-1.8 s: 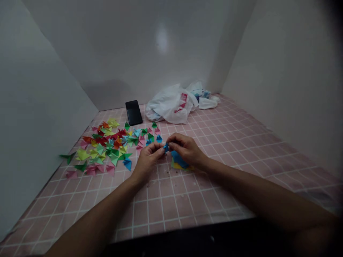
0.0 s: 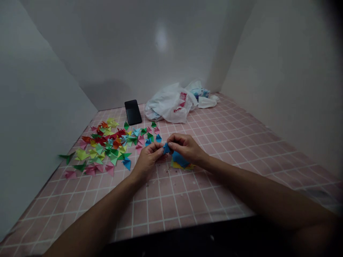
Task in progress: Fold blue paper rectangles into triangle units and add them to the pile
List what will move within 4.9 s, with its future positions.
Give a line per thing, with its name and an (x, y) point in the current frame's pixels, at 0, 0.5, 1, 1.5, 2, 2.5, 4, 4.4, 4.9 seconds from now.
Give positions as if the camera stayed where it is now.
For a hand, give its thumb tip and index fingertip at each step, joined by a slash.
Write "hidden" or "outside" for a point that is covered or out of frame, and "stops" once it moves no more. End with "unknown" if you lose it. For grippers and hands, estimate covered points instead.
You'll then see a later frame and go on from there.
left hand: (168, 148)/(166, 148) (167, 148)/(164, 147) (165, 147)/(161, 142) (162, 146)/(162, 144) (164, 148)/(163, 147) stops
right hand: (168, 145)/(169, 147) (168, 144)/(168, 147) (167, 147)/(167, 148) (168, 147)/(168, 148) (168, 148)/(168, 150) (168, 147)/(168, 150) (166, 146)/(166, 145) (166, 146)/(164, 138) (167, 146)/(168, 145)

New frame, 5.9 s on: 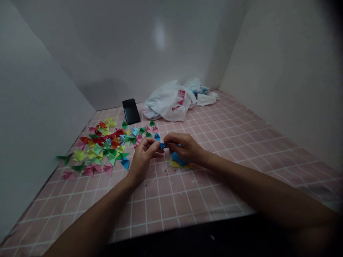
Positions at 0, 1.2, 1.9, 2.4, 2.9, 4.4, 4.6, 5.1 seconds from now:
right hand: (168, 145)/(166, 149) (162, 151)/(167, 149) (165, 147)/(167, 149) (170, 139)/(171, 142) (166, 144)/(162, 143) (165, 145)/(167, 148) stops

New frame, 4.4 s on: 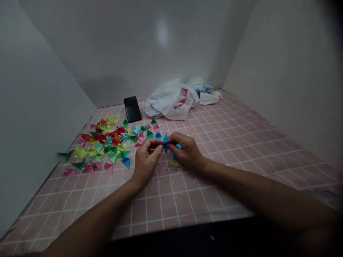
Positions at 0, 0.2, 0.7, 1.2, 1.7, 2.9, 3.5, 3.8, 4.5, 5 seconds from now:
left hand: (163, 146)/(162, 143) (162, 145)/(162, 144) (162, 145)/(162, 144) (162, 143)/(163, 145) (166, 145)/(163, 147) (162, 142)/(160, 151) (169, 146)/(171, 151) (169, 146)/(172, 152) (171, 148)/(168, 153) (168, 146)/(167, 153)
right hand: (167, 144)/(169, 147) (168, 143)/(169, 147) (168, 144)/(168, 148) (169, 145)/(165, 149) (168, 145)/(165, 149) (167, 146)/(165, 150) (172, 137)/(176, 139) stops

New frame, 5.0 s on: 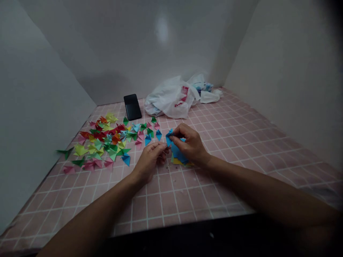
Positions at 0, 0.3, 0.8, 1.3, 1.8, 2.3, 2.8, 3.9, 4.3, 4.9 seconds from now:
blue folded paper unit: (169, 137) (169, 137) (171, 136) (167, 140) (164, 149) (163, 151) hidden (139, 154) stops
left hand: (169, 144)/(168, 151) (171, 147)/(169, 152) (169, 146)/(166, 151) (171, 146)/(165, 155) (163, 139)/(162, 145) (164, 140)/(162, 149) (161, 148)/(167, 147) (193, 155)/(195, 154) (176, 166)/(181, 166) (184, 163)/(190, 166)
right hand: (171, 136)/(175, 139) (171, 137)/(175, 140) (172, 136)/(176, 139) (170, 139)/(173, 143) (166, 147)/(163, 151) (166, 149)/(163, 155) (161, 150)/(161, 152) (161, 177)/(155, 178) (169, 178)/(163, 176) (172, 174)/(162, 168)

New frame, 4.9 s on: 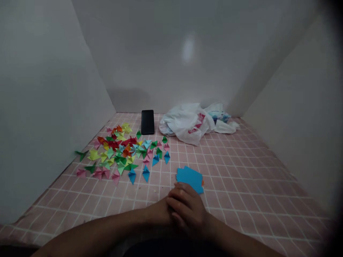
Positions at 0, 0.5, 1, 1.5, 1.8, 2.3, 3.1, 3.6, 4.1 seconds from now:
left hand: (188, 197)/(194, 201) (150, 181)/(150, 187) (140, 165)/(141, 170) (144, 170)/(145, 172) (144, 170)/(145, 172) (144, 171)/(144, 175) stops
right hand: (175, 211)/(166, 201) (173, 200)/(166, 197) (156, 179)/(153, 176) (149, 173)/(148, 173) (150, 174)/(149, 176) stops

